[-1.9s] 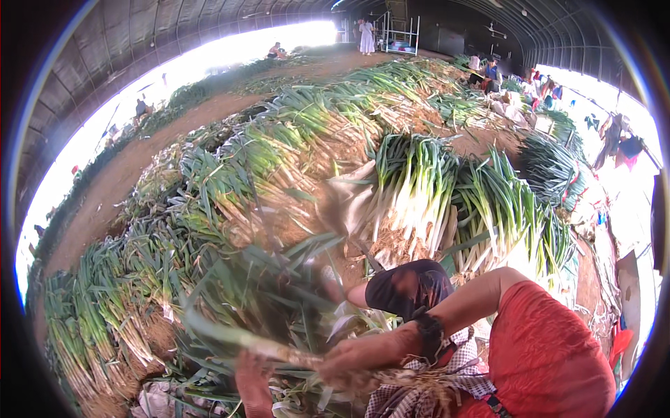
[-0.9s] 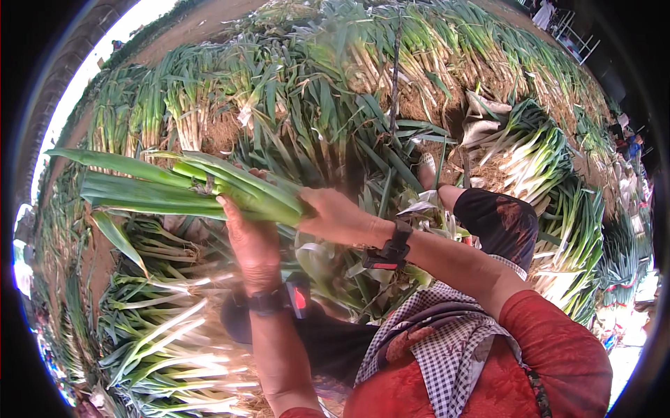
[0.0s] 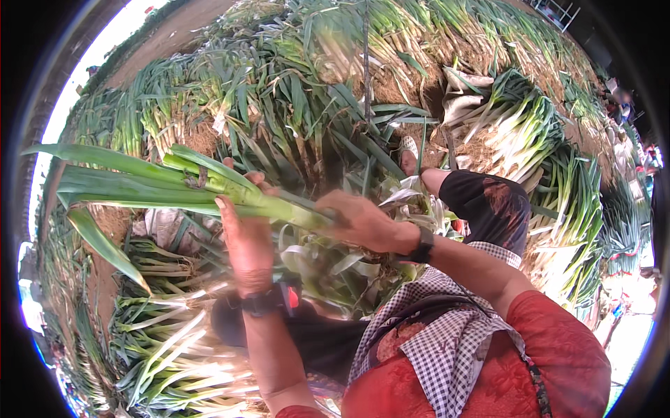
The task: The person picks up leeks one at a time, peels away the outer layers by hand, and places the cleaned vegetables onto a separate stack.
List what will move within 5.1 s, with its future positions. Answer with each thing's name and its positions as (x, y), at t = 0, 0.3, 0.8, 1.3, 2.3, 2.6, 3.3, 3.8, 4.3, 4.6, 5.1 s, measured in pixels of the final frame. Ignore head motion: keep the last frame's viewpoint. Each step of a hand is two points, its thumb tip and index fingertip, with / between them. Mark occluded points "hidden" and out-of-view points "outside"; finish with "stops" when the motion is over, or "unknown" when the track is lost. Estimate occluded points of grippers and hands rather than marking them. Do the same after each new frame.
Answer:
thick leek: (256, 204) (258, 207) (261, 205) (266, 202) (217, 117) (211, 97) (293, 182) (307, 187) (207, 176) (185, 193) (158, 229)
left hand: (213, 198)/(235, 161) (217, 202)/(238, 168) (255, 201)/(251, 184) (248, 192)/(261, 178) (272, 173)/(277, 177) (291, 214)/(276, 184) (314, 194)/(291, 159) (319, 192)/(327, 177) (227, 182)/(250, 173) (199, 189)/(208, 179) (158, 217)/(166, 211)
right hand: (328, 229)/(323, 209) (321, 241)/(323, 218) (321, 263)/(318, 253) (375, 287)/(374, 286) (353, 260)/(347, 255) (357, 239)/(353, 227) (316, 188)/(304, 164) (422, 127)/(421, 127) (335, 257)/(330, 237) (318, 267)/(324, 250) (390, 258)/(383, 254)

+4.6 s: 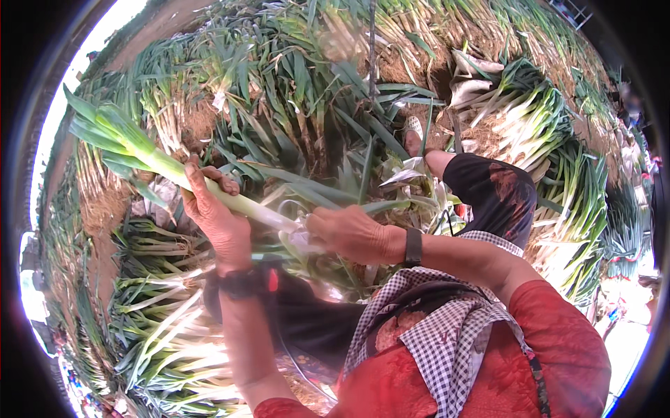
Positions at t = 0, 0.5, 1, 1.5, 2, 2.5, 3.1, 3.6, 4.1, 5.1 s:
thick leek: (176, 172) (150, 210) (157, 214) (164, 224) (162, 234) outside hidden hidden hidden hidden
leafy leek: hidden hidden hidden hidden hidden hidden hidden (300, 92) (282, 88) (203, 175)
left hand: (189, 168)/(200, 157) (150, 198)/(159, 191) (154, 203)/(166, 201) (159, 204)/(167, 206) (153, 231)/(151, 223) outside (155, 285)/(144, 270) (254, 182)/(253, 170) (270, 193)/(270, 181) (235, 148)/(246, 145)
right hand: (314, 248)/(321, 230) (390, 240)/(383, 235) (298, 250)/(302, 243) (345, 224)/(340, 212) (324, 258)/(328, 244) (338, 234)/(335, 225) (342, 223)/(343, 216) (337, 157)/(335, 163) (309, 145)/(311, 149) (412, 263)/(406, 244)

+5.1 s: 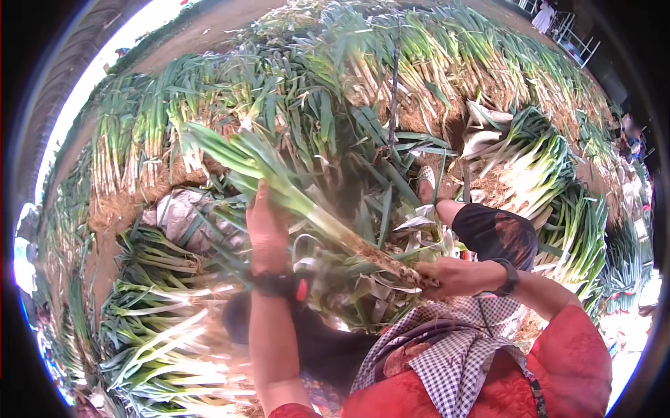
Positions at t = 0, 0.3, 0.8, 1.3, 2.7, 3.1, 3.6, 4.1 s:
leafy leek: (288, 196) (281, 206) (256, 220) (271, 208) (262, 127) (294, 136) (329, 152) (355, 211)
left hand: (273, 176)/(282, 174) (271, 195)/(268, 186) (247, 196)/(247, 181) (249, 197)/(249, 185) (313, 220)/(311, 207) (312, 211)/(296, 207) (400, 287)/(403, 281) (192, 161)/(208, 156)
right hand: (428, 299)/(423, 282) (347, 247)/(337, 211) (326, 246)/(325, 235) (368, 261)/(365, 247) (322, 253)/(324, 232) (332, 255)/(341, 235) (352, 247)/(355, 232) (368, 282)/(374, 269)

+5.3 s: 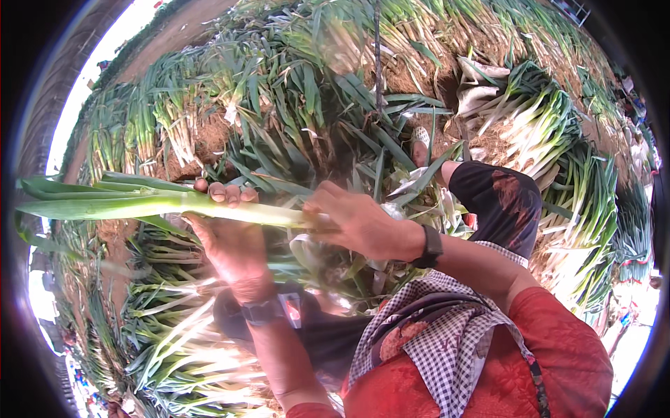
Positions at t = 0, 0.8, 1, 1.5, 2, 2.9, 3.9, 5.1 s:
leafy leek: (194, 204) (222, 207) (204, 219) (176, 264) (173, 261) (175, 274) (178, 273) (179, 258)
left hand: (183, 218)/(201, 187) (213, 202)/(225, 185) (184, 221)/(200, 197) (144, 277)/(153, 250) (145, 277)/(157, 253) (148, 274)/(152, 249) (158, 257)/(152, 245) (164, 252)/(173, 238)
right hand: (320, 228)/(319, 208) (326, 255)/(329, 247) (329, 263)/(327, 259) (412, 226)/(407, 221) (313, 237)/(309, 226) (332, 215)/(331, 218) (305, 240)/(307, 239) (318, 278)/(318, 282)

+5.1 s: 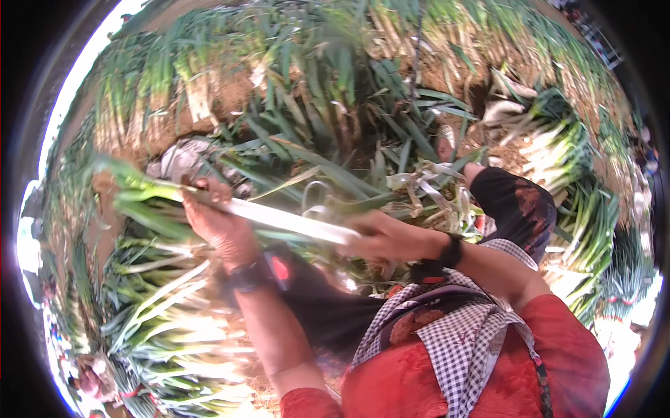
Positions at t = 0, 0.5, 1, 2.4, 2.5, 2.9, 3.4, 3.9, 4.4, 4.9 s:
leafy leek: (199, 199) (155, 353) hidden hidden hidden hidden hidden hidden hidden hidden
slender leek with withered leaves: hidden hidden hidden (358, 82) (352, 111) (365, 115) (292, 134) (305, 130) (282, 153) (304, 150)
left hand: (180, 191)/(194, 177) (149, 337)/(152, 338) (152, 355)/(147, 349) (297, 155)/(304, 155) (295, 162)/(301, 160) (325, 158)/(323, 156) (278, 143)/(289, 128) (300, 148)/(294, 132) (264, 157)/(250, 145) (269, 152)/(258, 140)
right hand: (355, 247)/(351, 252) (411, 203)/(414, 203) (394, 190)/(400, 189) (377, 142)/(377, 144) (377, 180)/(379, 179) (386, 178)/(387, 184) (397, 234)/(398, 219) (383, 235)/(386, 219) (382, 250)/(378, 244) (378, 249)/(370, 238)

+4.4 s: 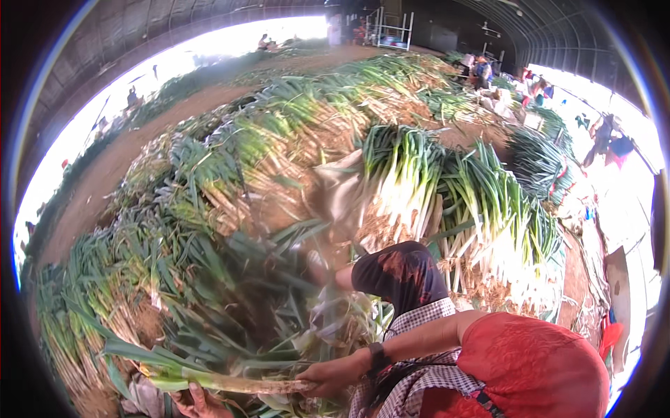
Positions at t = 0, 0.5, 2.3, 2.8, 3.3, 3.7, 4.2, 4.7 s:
slender leek with withered leaves: (199, 380) (214, 364) (192, 338) (180, 370) (193, 380) (187, 352) (185, 334) (198, 321)
left hand: (192, 387)/(179, 381) (196, 374)/(184, 369) (215, 367)/(220, 367) (179, 379)/(170, 368) (181, 381)/(177, 369) (204, 371)/(209, 351) (223, 360)/(209, 355) (242, 376)/(233, 371)
right hand: (308, 399)/(305, 395) (309, 397)/(301, 393) (308, 364)/(298, 364) (309, 356)/(298, 365) (316, 378)/(301, 377) (296, 382)/(285, 378) (296, 395)/(294, 397) (294, 381)/(295, 387)

